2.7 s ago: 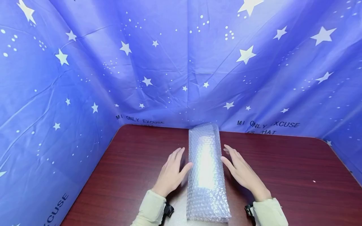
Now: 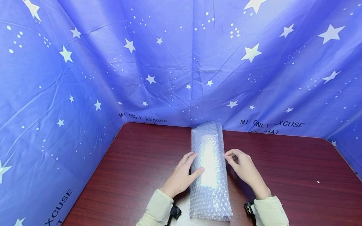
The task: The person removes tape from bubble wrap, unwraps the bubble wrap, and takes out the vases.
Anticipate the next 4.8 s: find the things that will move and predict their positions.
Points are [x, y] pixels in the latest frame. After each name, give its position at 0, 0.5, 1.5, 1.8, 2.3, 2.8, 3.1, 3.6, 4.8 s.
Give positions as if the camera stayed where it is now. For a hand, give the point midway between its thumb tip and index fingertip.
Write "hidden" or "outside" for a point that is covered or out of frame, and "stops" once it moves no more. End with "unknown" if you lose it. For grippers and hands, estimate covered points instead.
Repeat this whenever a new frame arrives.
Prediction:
clear tape strip: [220, 155] [220, 154] [216, 152] [215, 152] [213, 152] [211, 151] [208, 151] [205, 151] [197, 150]
right hand: [231, 157] [231, 157] [227, 152] [226, 152] [225, 151] [222, 149] [220, 151] [215, 154] [205, 162]

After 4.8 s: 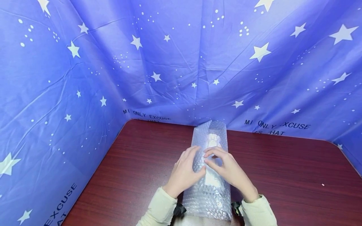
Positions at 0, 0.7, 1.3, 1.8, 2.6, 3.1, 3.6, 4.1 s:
clear tape strip: [201, 149] [196, 146] [195, 145] [194, 144] [192, 143] hidden hidden hidden
left hand: [207, 157] [199, 153] [195, 152] [193, 151] [191, 150] [188, 148] stops
right hand: [209, 161] [204, 169] [197, 182] [196, 184] [200, 183] [206, 181] [214, 179] [218, 179]

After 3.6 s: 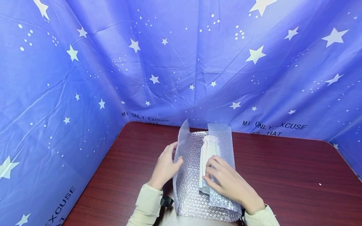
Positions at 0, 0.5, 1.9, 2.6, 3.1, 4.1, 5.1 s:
bubble wrap sheet: [206, 174] [207, 174] [209, 175] [209, 174] [210, 174] [212, 174] [214, 174]
left hand: [184, 150] [184, 150] [179, 149] [175, 150] [174, 150] [170, 151] [168, 154]
right hand: [212, 180] [216, 180] [232, 178] [240, 173] [249, 172] [263, 171] [271, 176]

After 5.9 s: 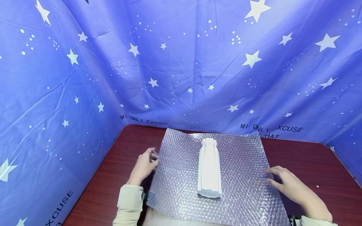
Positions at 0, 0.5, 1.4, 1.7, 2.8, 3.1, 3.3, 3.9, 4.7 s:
left hand: [162, 156] [156, 152] [162, 150] [168, 151] [190, 155] [194, 157] [196, 158] [201, 160] [208, 163]
right hand: [270, 178] [277, 176] [274, 167] [266, 165] [242, 158] [238, 157] [234, 158] [228, 157] [222, 159]

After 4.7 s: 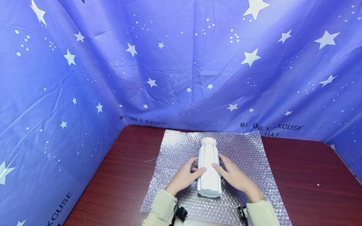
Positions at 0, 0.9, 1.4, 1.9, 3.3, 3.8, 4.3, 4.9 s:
white ribbed vase: [209, 168] [209, 167] [209, 168] [209, 167] [208, 164] [207, 162] [203, 158] [197, 154]
left hand: [208, 163] [208, 162] [208, 162] [208, 161] [206, 159] [205, 158] [202, 156] [195, 152]
right hand: [222, 158] [221, 158] [220, 158] [220, 156] [220, 154] [218, 153] [214, 151] [208, 148]

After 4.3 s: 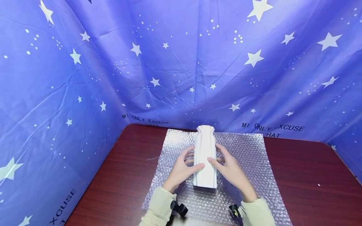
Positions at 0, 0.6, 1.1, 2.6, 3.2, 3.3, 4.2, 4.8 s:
white ribbed vase: [205, 158] [199, 153] [194, 151] [181, 144] [172, 140] [171, 139] [156, 134] [150, 135]
left hand: [204, 155] [198, 151] [193, 149] [181, 144] [173, 140] [172, 140] [157, 138] [151, 138]
right hand: [216, 151] [210, 147] [204, 145] [191, 141] [183, 138] [182, 138] [166, 134] [160, 135]

